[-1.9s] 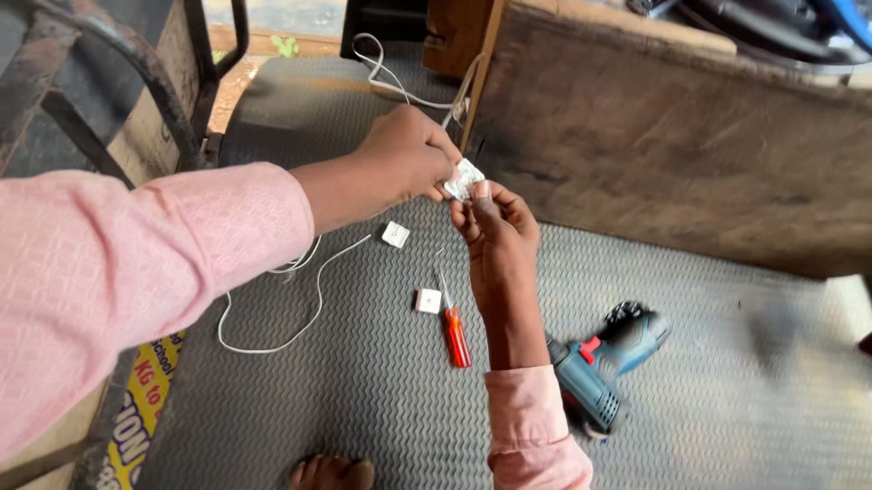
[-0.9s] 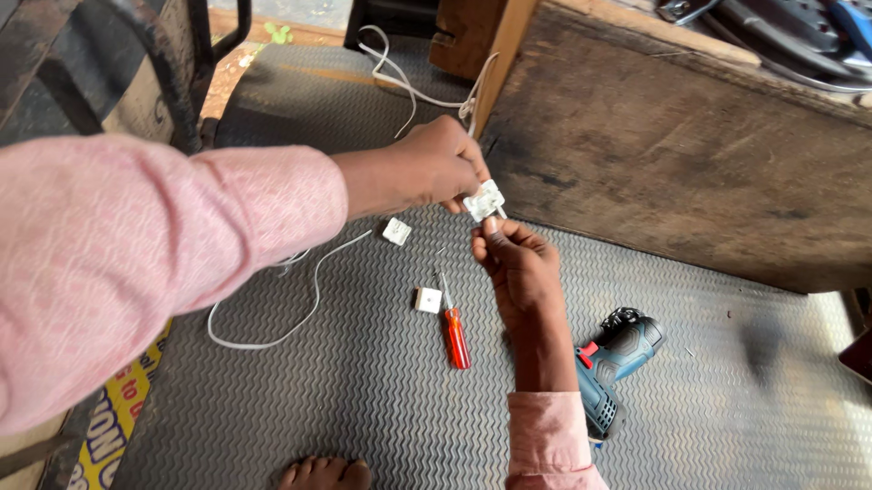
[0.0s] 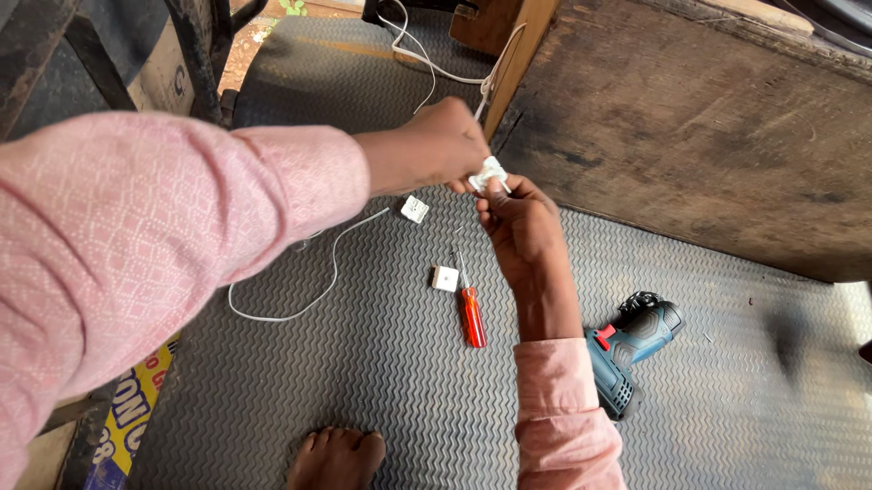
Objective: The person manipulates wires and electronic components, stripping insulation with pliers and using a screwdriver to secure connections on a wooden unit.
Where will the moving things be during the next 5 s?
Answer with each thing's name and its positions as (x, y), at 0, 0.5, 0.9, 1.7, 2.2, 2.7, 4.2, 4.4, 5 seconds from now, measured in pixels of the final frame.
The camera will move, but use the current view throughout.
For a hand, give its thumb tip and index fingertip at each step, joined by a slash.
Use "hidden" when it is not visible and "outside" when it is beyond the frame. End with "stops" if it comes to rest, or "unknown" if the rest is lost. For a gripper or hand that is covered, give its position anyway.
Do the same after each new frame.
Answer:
white two-pin plug: (489, 176) (454, 165) (457, 169) (482, 192) (478, 190) (436, 171) (480, 177) (476, 175) (459, 177)
white square plug cover: (414, 210) (410, 206) (489, 205) (489, 187) (481, 186) (436, 168) (482, 175) (479, 173) (462, 175)
red-handled screwdriver: (471, 310) (471, 310) (471, 310) (471, 310) (471, 310) (471, 310) (471, 310) (475, 303) (541, 227)
left hand: (480, 166)/(484, 170) (443, 154)/(444, 155) (447, 158)/(449, 158) (473, 181)/(483, 183) (478, 184)/(475, 178) (432, 161)/(436, 156) (477, 166)/(477, 162) (475, 163)/(475, 158) (460, 165)/(464, 158)
right hand: (498, 184)/(489, 178) (416, 220)/(414, 199) (488, 216)/(500, 203) (482, 207)/(503, 177) (482, 195)/(488, 177) (422, 229)/(430, 224) (483, 264)/(503, 271) (468, 305)/(498, 300) (519, 232)/(530, 211)

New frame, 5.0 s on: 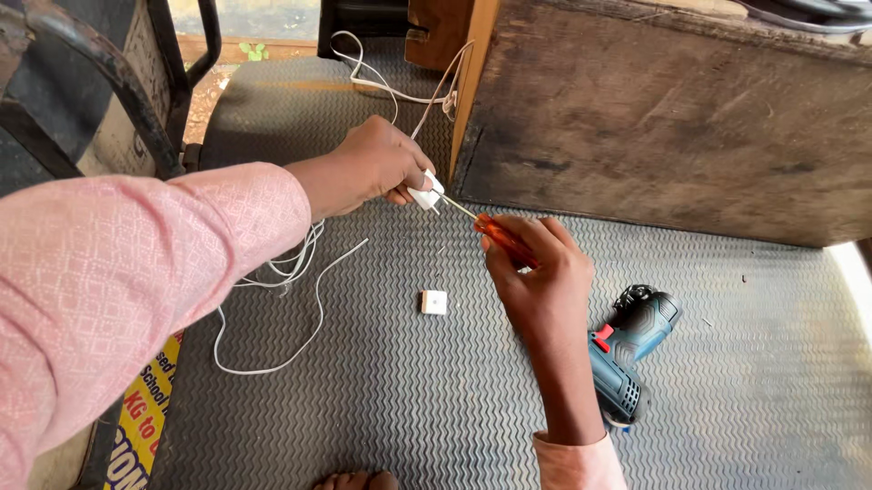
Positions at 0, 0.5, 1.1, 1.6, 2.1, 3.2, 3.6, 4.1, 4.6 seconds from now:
white two-pin plug: (426, 192) (420, 196) (415, 201) (413, 196) (419, 190) (412, 192) (437, 191) (427, 191) (444, 200)
white square plug cover: (426, 191) (421, 194) (414, 202) (412, 198) (416, 193) (408, 195) (433, 194) (423, 199) hidden
red-handled screwdriver: (496, 234) (487, 233) (480, 232) (468, 236) (454, 245) (423, 260) (456, 261) (445, 275) (462, 288)
left hand: (425, 180)/(428, 173) (420, 185)/(424, 177) (417, 188)/(420, 183) (412, 184)/(414, 180) (417, 191)/(418, 177) (407, 195)/(408, 183) (424, 198)/(432, 189) (412, 205)/(420, 187) (427, 208)/(432, 209)
right hand: (488, 240)/(496, 217) (481, 239)/(489, 211) (478, 225)/(516, 208) (465, 236)/(493, 245) (454, 247)/(464, 275) (433, 254)/(420, 267) (447, 256)/(455, 260) (432, 267)/(448, 253) (443, 273)/(461, 272)

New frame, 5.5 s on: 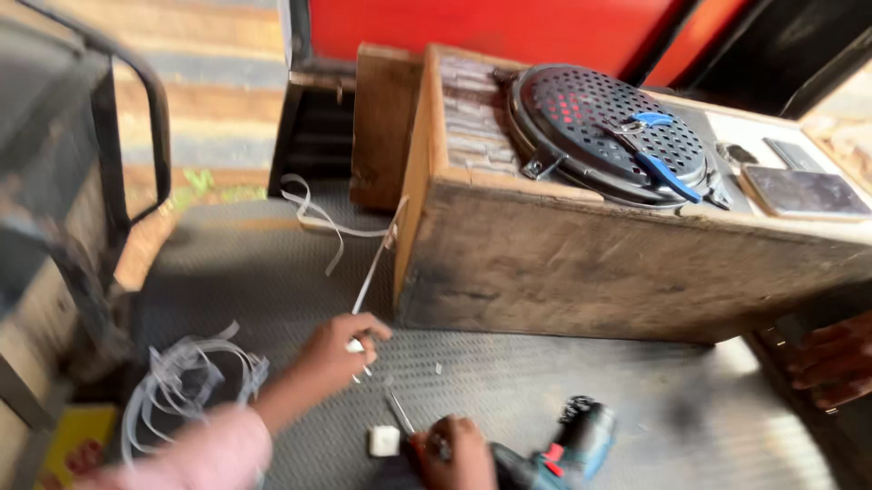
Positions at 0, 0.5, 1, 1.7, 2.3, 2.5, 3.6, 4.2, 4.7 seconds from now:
white two-pin plug: (357, 351) (377, 314) (356, 307) stops
white square plug cover: hidden (377, 313) (355, 306) stops
red-handled screwdriver: (413, 436) (400, 410) stops
blue-handled pliers: (643, 147) (612, 90) (410, 189) (313, 251) (309, 250) (310, 250) (311, 232) (332, 216) (322, 224)
white electrical wire: (308, 206) (308, 206) (308, 206) (236, 195) (244, 215) (244, 215) (268, 204) (258, 216) (248, 211)
left hand: (375, 345)/(388, 327) (369, 334)/(363, 300) (333, 257)/(323, 253) (305, 219)/(295, 229) (314, 220)/(304, 228) (314, 218)/(302, 227) (321, 230)/(326, 221) (334, 253)/(330, 241) (321, 220)/(320, 224)
right hand: (428, 429)/(440, 416) (618, 106)/(649, 93) (479, 242)/(497, 213) (331, 271)/(338, 266) (341, 264)/(339, 260) (339, 262)/(338, 257) (327, 240)/(329, 235) (345, 221)/(349, 216) (343, 235)/(336, 229)

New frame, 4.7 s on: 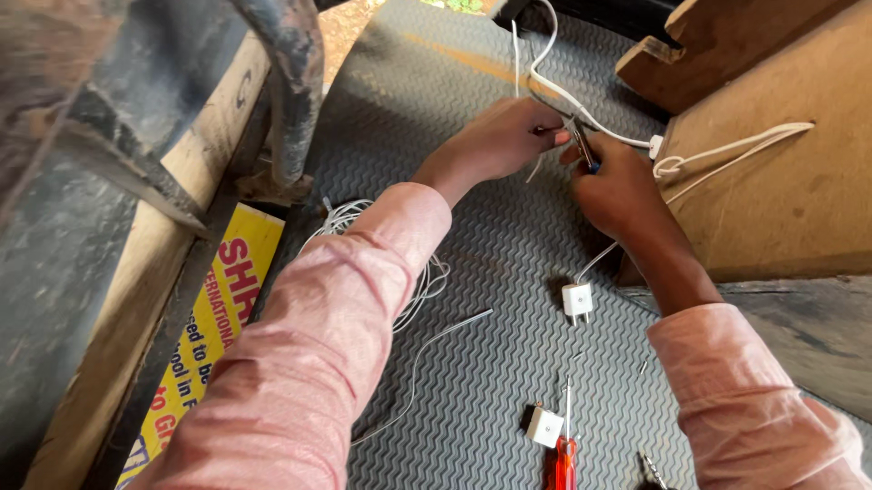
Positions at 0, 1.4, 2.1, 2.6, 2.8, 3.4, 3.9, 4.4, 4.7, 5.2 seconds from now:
blue-handled pliers: (586, 150) (560, 183) (567, 164) (576, 166) (577, 166) (585, 165) (555, 252) stops
white electrical wire: (531, 93) (528, 91) (526, 87) (530, 87) (531, 84) (515, 86) (609, 124) (629, 72) (613, 81) (587, 108)
left hand: (566, 135)/(554, 138) (562, 120)/(551, 127) (563, 128)/(558, 127) (567, 131)/(569, 131) (570, 130)/(569, 133) (567, 128)/(522, 117) (593, 106)/(596, 106) (649, 36)/(644, 44) (612, 68)/(614, 62) (604, 68)/(604, 72)
right hand: (583, 172)/(573, 156) (559, 155)/(545, 169) (551, 187)/(548, 166) (563, 192)/(559, 175) (566, 187)/(563, 172) (574, 181)/(585, 162) (761, 386)/(777, 347) (662, 82)/(713, 56) (644, 80)/(656, 69) (628, 97)/(595, 123)

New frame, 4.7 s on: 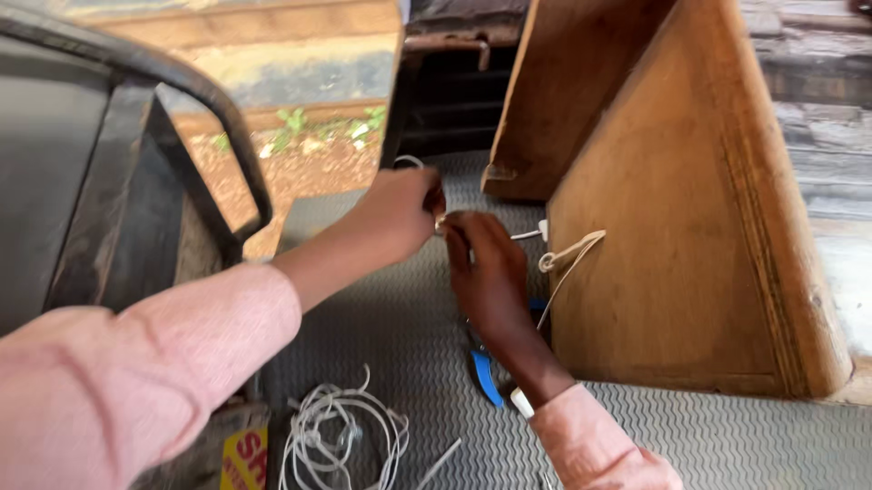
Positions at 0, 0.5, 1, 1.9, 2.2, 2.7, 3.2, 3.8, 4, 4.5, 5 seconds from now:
white electrical wire: (440, 222) (438, 237) (440, 231) (446, 236) (449, 235) (445, 239) (450, 241) (447, 241) (454, 230) stops
left hand: (434, 213)/(436, 205) (431, 213)/(435, 212) (430, 213)/(430, 213) (441, 211)/(435, 215) (442, 211)/(435, 214) (436, 215)/(434, 214) (444, 225)/(442, 217) (446, 217)/(443, 217) (447, 222)/(442, 224) (450, 226)/(442, 217) (441, 228)/(446, 227)
right hand: (449, 230)/(453, 220) (461, 221)/(450, 244) (455, 217)/(446, 228) (457, 228)/(453, 240) (448, 236)/(460, 231) (445, 237)/(454, 234) (455, 235)/(453, 234) (467, 232)/(454, 231) (466, 230)/(457, 230) (469, 228)/(462, 232) (454, 246)/(454, 226)

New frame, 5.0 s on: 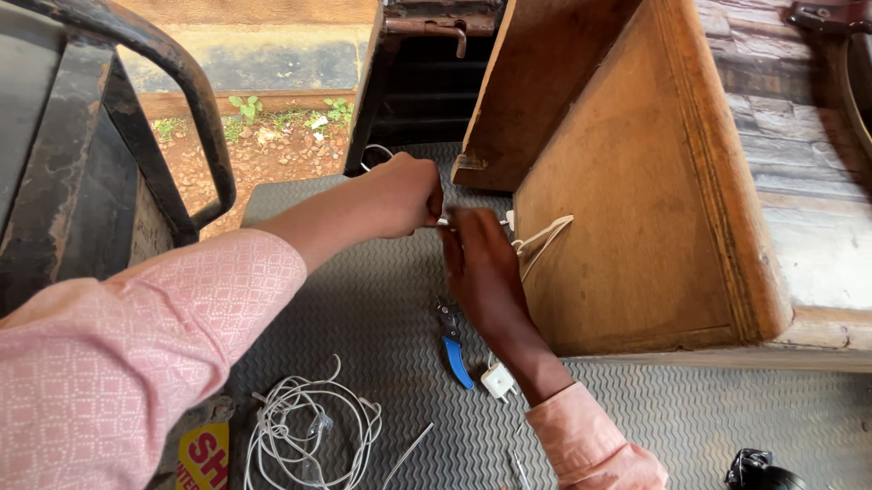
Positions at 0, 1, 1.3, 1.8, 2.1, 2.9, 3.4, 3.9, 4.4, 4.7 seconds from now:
white electrical wire: (443, 222) (424, 229) (426, 230) (421, 220) (415, 215) (431, 220) (425, 220) (430, 232) (444, 228) (441, 231)
left hand: (430, 216)/(434, 216) (426, 210)/(424, 198) (427, 210)/(430, 201) (417, 209)/(419, 200) (414, 200)/(412, 189) (415, 204)/(413, 199) (405, 206)/(407, 195) (417, 221)/(415, 208) (410, 228)/(415, 217) (408, 226)/(418, 210)
right hand: (446, 234)/(447, 214) (438, 233)/(445, 234) (447, 228)/(442, 230) (436, 219)/(430, 227) (419, 220)/(428, 214) (447, 223)/(434, 221) (438, 230)/(425, 229) (444, 231)/(437, 231) (450, 238)/(454, 220) (446, 283)/(449, 278)

